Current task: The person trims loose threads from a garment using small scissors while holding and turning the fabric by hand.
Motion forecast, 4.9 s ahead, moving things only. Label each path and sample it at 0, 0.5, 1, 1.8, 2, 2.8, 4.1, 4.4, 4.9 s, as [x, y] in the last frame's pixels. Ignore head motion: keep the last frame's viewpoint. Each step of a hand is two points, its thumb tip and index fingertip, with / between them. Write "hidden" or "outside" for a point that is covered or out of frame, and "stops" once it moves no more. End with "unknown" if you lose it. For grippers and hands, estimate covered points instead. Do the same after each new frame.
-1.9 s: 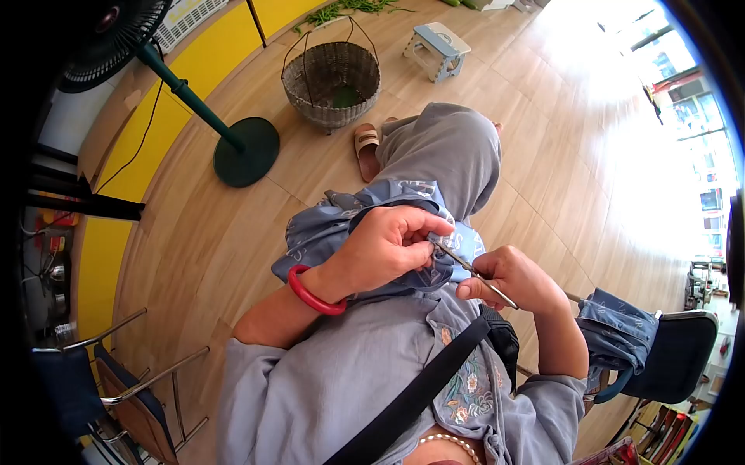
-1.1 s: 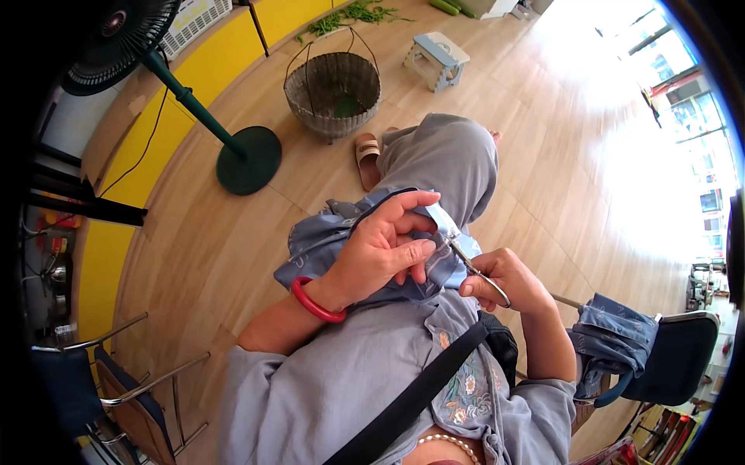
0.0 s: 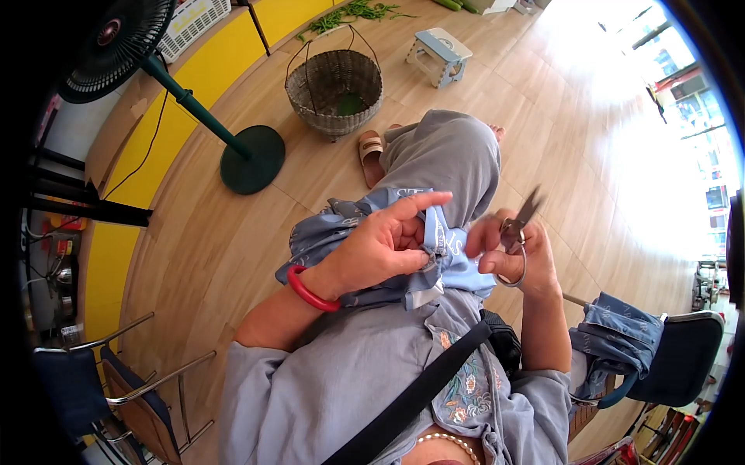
small metal scissors: [514, 229] [460, 223] [467, 212] [468, 217] [460, 221] [477, 220] [440, 284] stops
blue garment with white lettering: [433, 248] [417, 241] [422, 251] [421, 248] [423, 256] [411, 249] [406, 262] stops
left hand: [432, 257]/[449, 193] [426, 262]/[421, 185] [411, 245]/[403, 237] [417, 251]/[409, 246] [419, 253]/[412, 246] [402, 250]/[405, 246] stops
right hand: [476, 269]/[491, 250] [437, 240]/[451, 225] [433, 237]/[451, 228] [439, 248]/[448, 235] [436, 251]/[443, 238] [447, 230]/[450, 229] [447, 286]/[456, 327] [446, 287]/[456, 327] [431, 294]/[445, 326]

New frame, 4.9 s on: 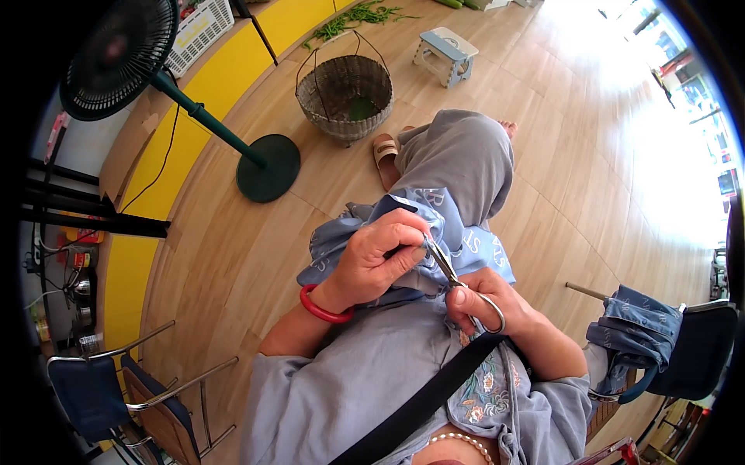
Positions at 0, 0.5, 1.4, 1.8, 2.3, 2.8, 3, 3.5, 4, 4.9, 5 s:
small metal scissors: [454, 280] [449, 281] [482, 263] [465, 180] [417, 184] [414, 179] [416, 181] [422, 178] [455, 191] [457, 206] [455, 207]
blue garment with white lettering: [426, 265] [424, 265] [378, 266] [359, 253] [347, 211] [344, 203] [346, 208] [347, 205] [387, 229] [405, 239] [406, 243]
dark green pedestal fan: [160, 79] [160, 79] [160, 79] [160, 79] [164, 88] [162, 90] [154, 100] [147, 97] stops
left hand: [424, 253]/[419, 249] [423, 250]/[418, 245] [376, 238]/[371, 226] [207, 123]/[205, 127] [164, 76]/[160, 77] [158, 76]/[154, 81] [148, 90]/[145, 92] [164, 107]/[148, 119] [365, 225]/[355, 219] [399, 247]/[393, 234] [411, 248]/[403, 229]
right hand: [451, 291]/[465, 323] [442, 293]/[463, 324] [481, 268]/[477, 296] [459, 167]/[457, 206] [396, 195]/[415, 218] [393, 181]/[416, 217] [397, 191]/[415, 215] [405, 179]/[421, 217] [434, 204]/[441, 223] [427, 241]/[438, 227] [426, 241]/[435, 228]

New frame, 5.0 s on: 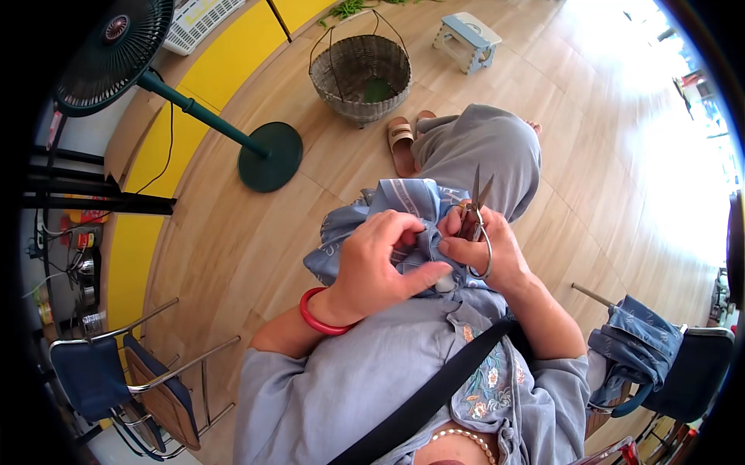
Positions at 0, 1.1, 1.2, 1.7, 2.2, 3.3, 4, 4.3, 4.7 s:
small metal scissors: [475, 212] [476, 223] [481, 219] [514, 213] [533, 208] [545, 177] [528, 194] [523, 182] [508, 199]
blue garment with white lettering: [421, 246] [416, 250] [417, 250] [437, 236] [445, 240] [467, 237] [447, 251] [447, 247] [442, 243]
left hand: [426, 252]/[419, 233] [421, 238]/[417, 239] [416, 239]/[412, 238] [435, 280]/[420, 267] [438, 198]/[444, 187] [442, 238]/[460, 241] [458, 232]/[451, 228] [444, 230]/[445, 226] [434, 230]/[441, 229]
right hand: [442, 245]/[452, 232] [450, 248]/[460, 238] [457, 243]/[466, 232] [481, 235]/[494, 228] [494, 237]/[506, 230] [493, 195]/[516, 193] [474, 207]/[498, 206] [475, 197]/[492, 200] [471, 215]/[484, 226]

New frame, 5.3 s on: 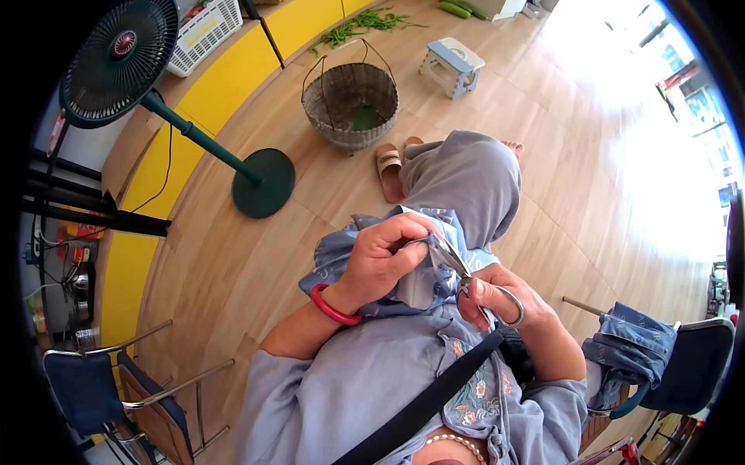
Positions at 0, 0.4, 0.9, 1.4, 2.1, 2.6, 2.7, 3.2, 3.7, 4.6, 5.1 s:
small metal scissors: [466, 277] [463, 275] [458, 277] [471, 264] [453, 225] [444, 218] [450, 218] [454, 221] [456, 214] [445, 281] [443, 278]
left hand: [418, 246]/[429, 245] [421, 248]/[428, 245] [421, 252]/[426, 249] [425, 261]/[431, 258] [415, 264]/[418, 259] [406, 262]/[407, 261] [405, 259]/[404, 259] [426, 264]/[420, 257] [416, 265]/[426, 268] [411, 250]/[419, 252] [408, 252]/[418, 252]
right hand: [473, 278]/[478, 321] [465, 278]/[474, 320] [447, 291]/[467, 319] [458, 284]/[471, 306] [445, 249]/[428, 229] [434, 255]/[441, 240] [437, 252]/[446, 240] [436, 258]/[440, 245] [440, 250]/[444, 239] [449, 284]/[458, 321] [446, 284]/[454, 318]

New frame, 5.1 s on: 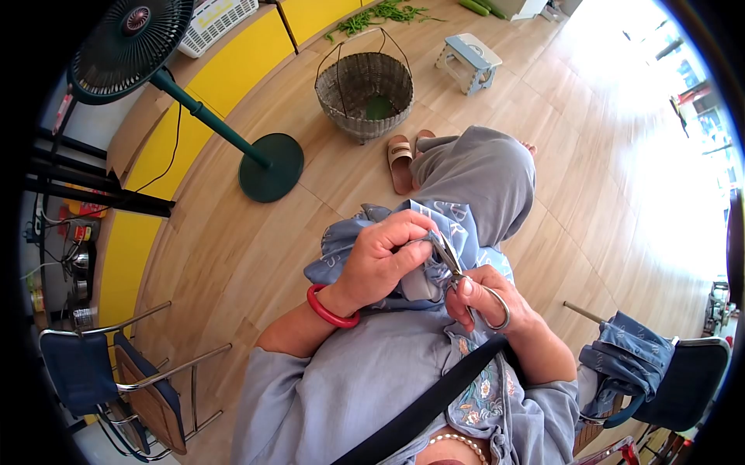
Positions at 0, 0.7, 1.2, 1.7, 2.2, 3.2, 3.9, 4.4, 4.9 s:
small metal scissors: [456, 276] [450, 274] [511, 235] [486, 223] [488, 224] [465, 283] [457, 283] [461, 285] [464, 289]
left hand: [422, 246]/[433, 247] [423, 250]/[421, 249] [428, 252]/[427, 252] [435, 255]/[432, 259] [434, 255]/[445, 263] [429, 251]/[431, 257] [428, 254]/[430, 258] stops
right hand: [461, 282]/[463, 317] [439, 286]/[455, 315] [460, 257]/[481, 248] [450, 254]/[462, 247] [449, 253]/[464, 249] [470, 289]/[477, 328] [448, 297]/[464, 326] [445, 302]/[470, 324] [444, 307]/[477, 319]

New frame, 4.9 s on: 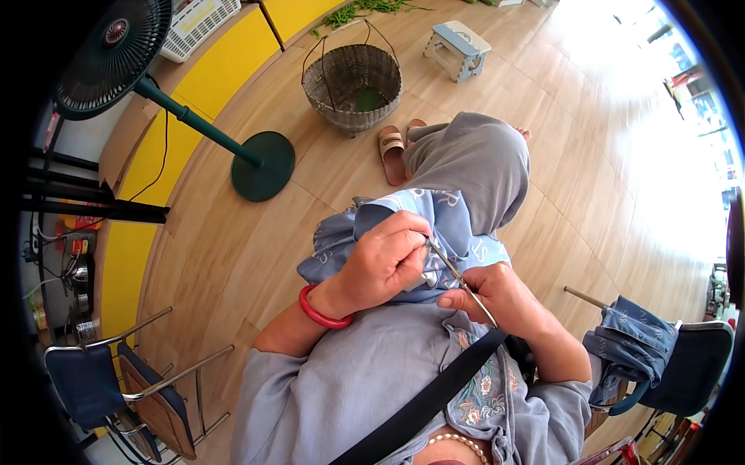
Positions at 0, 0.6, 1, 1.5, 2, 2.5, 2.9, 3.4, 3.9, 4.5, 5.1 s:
small metal scissors: [459, 280] [493, 224] [444, 216] [465, 208] [481, 213] [455, 274] [450, 271] [448, 266] [452, 278] [446, 277] [446, 278]
blue garment with white lettering: [431, 270] [426, 266] [424, 265] [419, 262] [414, 260] [414, 263] [415, 262] [424, 275] [417, 263] stops
left hand: [420, 249]/[421, 245] [418, 253]/[421, 253] [413, 257]/[417, 252] [407, 249]/[412, 250] [408, 240]/[422, 244] [406, 240]/[423, 241] [406, 240]/[423, 241] [422, 253]/[428, 249] [408, 243]/[422, 245] stops
right hand: [438, 301]/[474, 311] [456, 246]/[468, 235] [438, 249]/[437, 235] [434, 242]/[449, 228] [445, 224]/[459, 221] [463, 277]/[468, 318] [455, 274]/[461, 315] [449, 272]/[461, 312] [459, 282]/[469, 320] [443, 292]/[458, 322] [426, 304]/[455, 309]

